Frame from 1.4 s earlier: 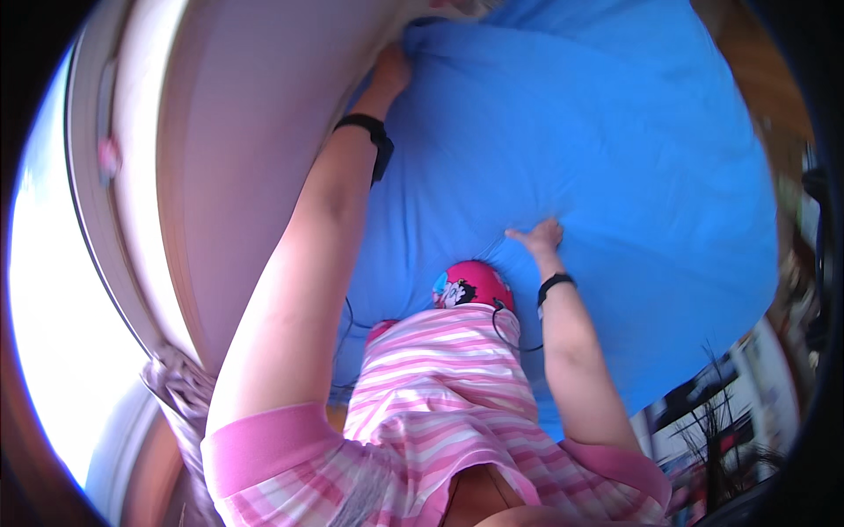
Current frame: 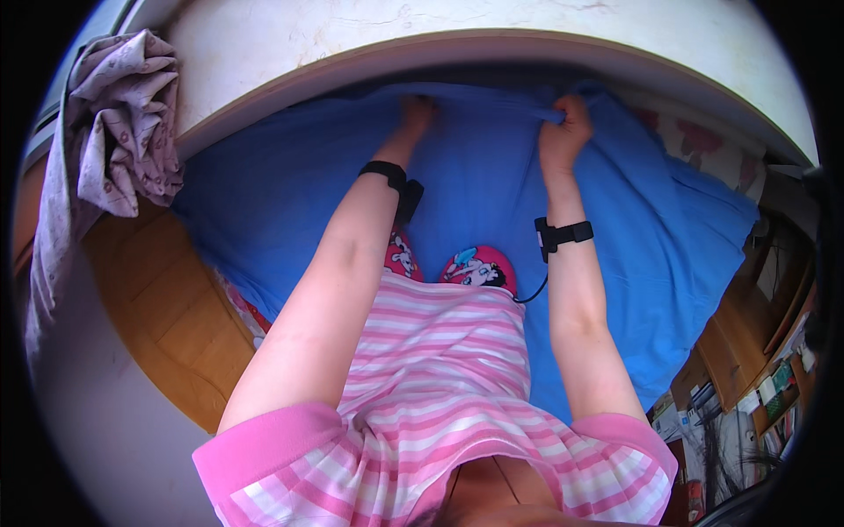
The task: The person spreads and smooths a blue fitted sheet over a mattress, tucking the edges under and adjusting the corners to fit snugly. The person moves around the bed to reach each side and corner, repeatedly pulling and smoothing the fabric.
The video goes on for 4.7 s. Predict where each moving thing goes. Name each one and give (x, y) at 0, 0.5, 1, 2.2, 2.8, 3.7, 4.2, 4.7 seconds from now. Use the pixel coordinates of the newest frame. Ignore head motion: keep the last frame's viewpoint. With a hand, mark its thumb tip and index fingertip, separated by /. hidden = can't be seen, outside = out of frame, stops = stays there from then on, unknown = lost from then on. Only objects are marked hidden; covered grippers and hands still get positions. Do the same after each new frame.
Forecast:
left hand: (440, 100)/(427, 89) (442, 130)/(433, 92) (434, 106)/(421, 91) (421, 107)/(423, 87) (420, 113)/(423, 89) (436, 109)/(441, 87) (440, 134)/(437, 115) (436, 106)/(430, 96)
right hand: (553, 115)/(553, 104) (562, 94)/(575, 83) (544, 99)/(536, 78) (542, 99)/(551, 95) (540, 98)/(545, 106) (566, 100)/(556, 78) (532, 90)/(530, 79) (544, 101)/(549, 94)

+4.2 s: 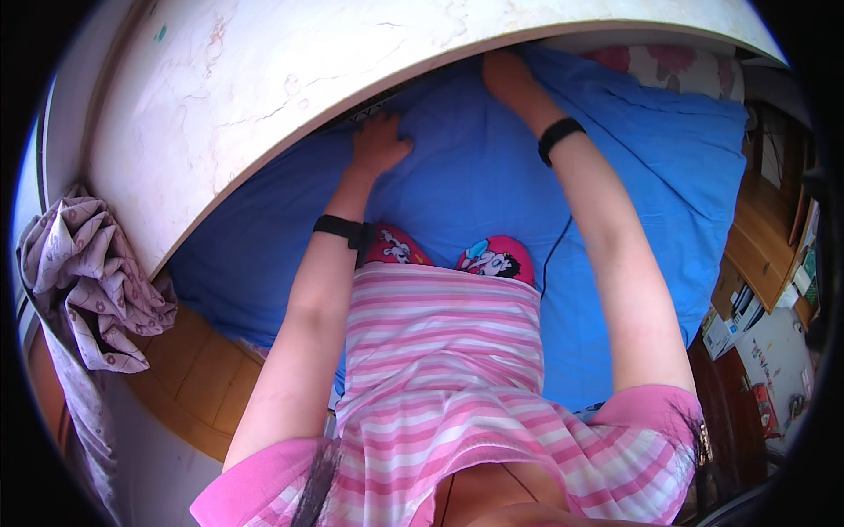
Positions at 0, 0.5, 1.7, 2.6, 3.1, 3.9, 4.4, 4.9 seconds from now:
blue bed sheet: (475, 182) (466, 180) (436, 198) (466, 182) (466, 179) (461, 178) (437, 180) (433, 182)
left hand: (407, 141)/(397, 122) (392, 115)/(381, 107) (304, 140)/(304, 129) (336, 138)/(331, 126) (366, 128)/(360, 105) (363, 109)/(365, 98) (354, 119)/(339, 107) (332, 137)/(322, 124)
right hand: (482, 61)/(476, 50) (499, 69)/(501, 59) (520, 75)/(528, 63) (505, 64)/(505, 46) (519, 50)/(525, 36) (453, 74)/(458, 56) (409, 81)/(416, 59) (404, 83)/(413, 61)

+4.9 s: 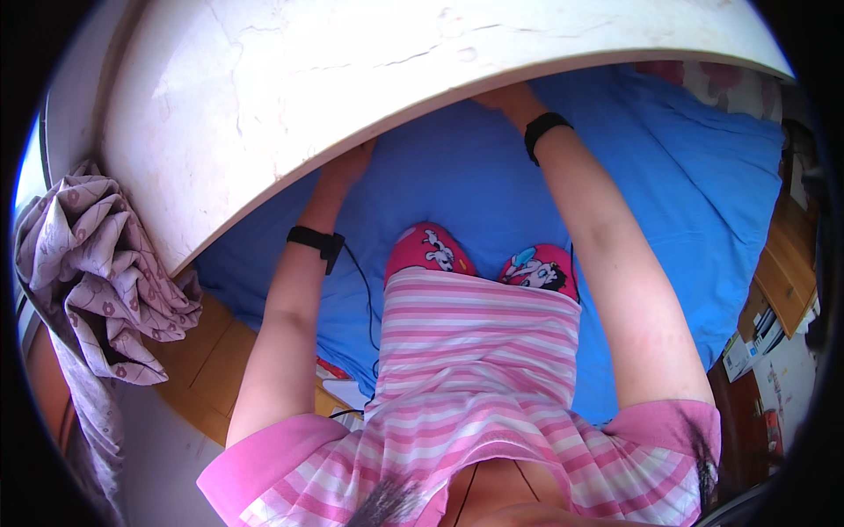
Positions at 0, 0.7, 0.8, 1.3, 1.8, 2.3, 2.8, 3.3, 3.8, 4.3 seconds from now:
blue bed sheet: (481, 184) (485, 193) (483, 194) (483, 193) (557, 204) stops
left hand: (377, 130)/(366, 116) (319, 149)/(311, 142) (313, 147)/(310, 140) (300, 156)/(295, 153) (428, 152)/(385, 118) (545, 146)/(543, 90) (501, 140)/(488, 80) (498, 143)/(490, 90) (525, 156)/(495, 143) (641, 272)/(615, 261)
right hand: (456, 79)/(464, 57) (463, 87)/(471, 65) (462, 85)/(471, 63) (464, 81)/(470, 57) (580, 118)/(585, 101) (601, 156)/(619, 142) (693, 133)/(695, 113) (706, 134)/(730, 122) (605, 393)/(587, 397) (676, 366)/(665, 368)

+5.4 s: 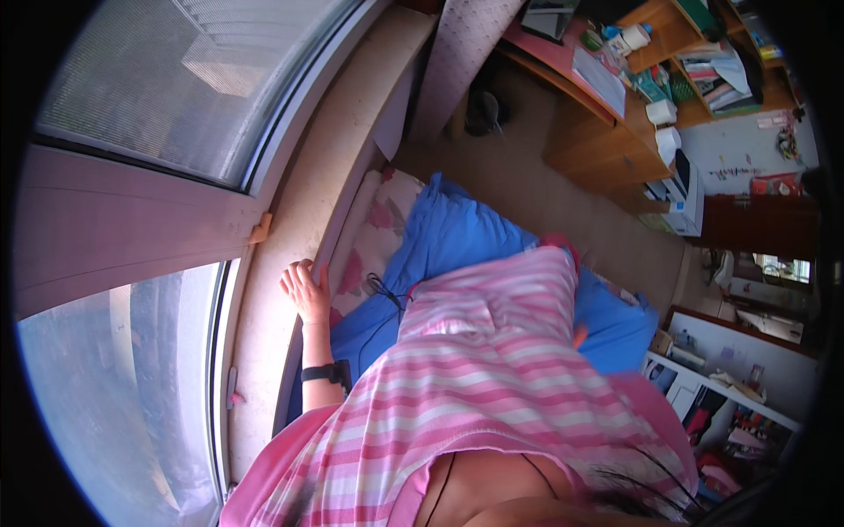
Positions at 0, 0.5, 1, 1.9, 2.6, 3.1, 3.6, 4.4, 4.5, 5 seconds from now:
blue bed sheet: (455, 244) (455, 244) (455, 244) (463, 326) (416, 291) (413, 289) (403, 274) (405, 293) (405, 298) (411, 309)
left hand: (318, 263)/(310, 265) (329, 275)/(325, 271) (495, 284)/(501, 287) (383, 194)/(385, 201) (372, 173)/(367, 174) (380, 180)/(375, 180) (395, 185)/(370, 191) (394, 234)/(367, 256) (394, 232)/(367, 251) (358, 212)/(349, 218)
right hand: (574, 351)/(573, 353) (590, 259)/(589, 256) (452, 157)/(445, 158) (398, 160)/(391, 161) (380, 180)/(376, 182) (386, 185)/(381, 192) (401, 195)/(397, 203) (380, 192)/(387, 205) (367, 205)/(373, 216) (364, 178)/(365, 184)

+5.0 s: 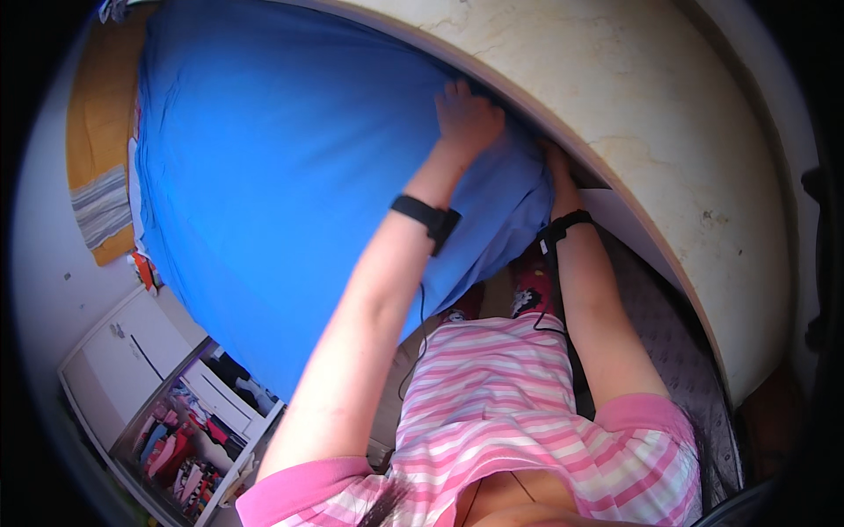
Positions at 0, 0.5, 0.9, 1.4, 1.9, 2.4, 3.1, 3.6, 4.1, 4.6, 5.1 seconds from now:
blue bed sheet: (297, 171) (316, 183) (339, 205) (309, 201) (302, 196) (303, 195) (322, 201) (325, 196) (309, 184) (265, 160) (258, 147)
left hand: (491, 109)/(483, 92) (506, 122)/(493, 108) (552, 153)/(551, 130) (459, 234)/(458, 226) (371, 217)/(350, 203) (377, 219)/(356, 204) unknown
right hand: (549, 136)/(540, 134) (569, 165)/(561, 162) (575, 170)/(571, 169) (431, 100)/(430, 74) (360, 61)/(368, 31) (349, 52)/(368, 26) (343, 38)/(358, 21) (385, 42)/(413, 40) (419, 69)/(434, 68) (419, 71)/(414, 81) (433, 79)/(432, 80)

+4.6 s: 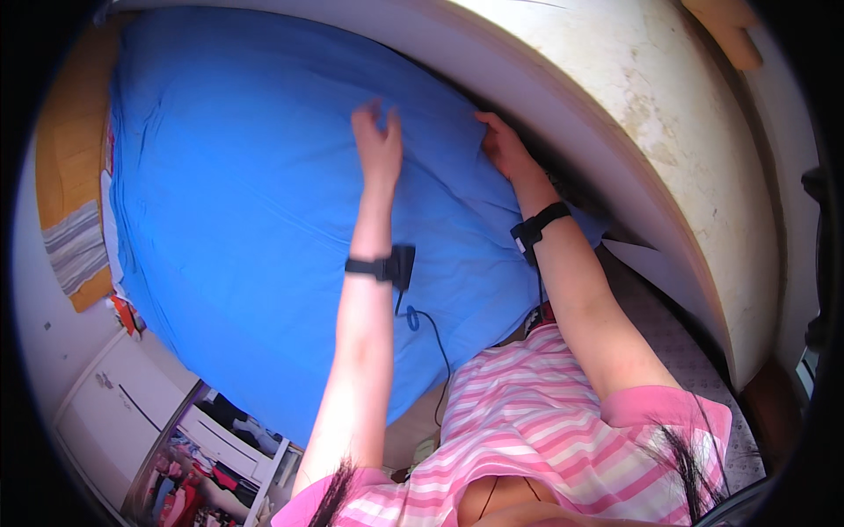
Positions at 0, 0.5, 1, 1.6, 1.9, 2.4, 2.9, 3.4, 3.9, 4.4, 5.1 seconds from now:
blue bed sheet: (290, 204) (272, 185) (268, 185) (288, 183) (302, 178) (310, 183) (325, 190) (320, 199) (310, 188) (268, 195) (294, 219)
left hand: (401, 118)/(390, 106) (418, 83)/(416, 73) (403, 75)/(406, 67) (442, 91)/(442, 90) (447, 99)/(444, 97) (498, 137)/(498, 116) (517, 129)/(513, 108) (535, 117)/(533, 97) (328, 194)/(302, 185) (349, 201)/(321, 190) (353, 200)/(322, 188)
right hand: (475, 112)/(462, 119) (465, 114)/(462, 114) (468, 141)/(461, 140) (503, 116)/(502, 119) (555, 176)/(544, 182) (579, 179)/(576, 182) (582, 175)/(583, 174) (558, 191)/(577, 179) (437, 124)/(451, 81) (346, 60)/(374, 50) (426, 104)/(421, 77)

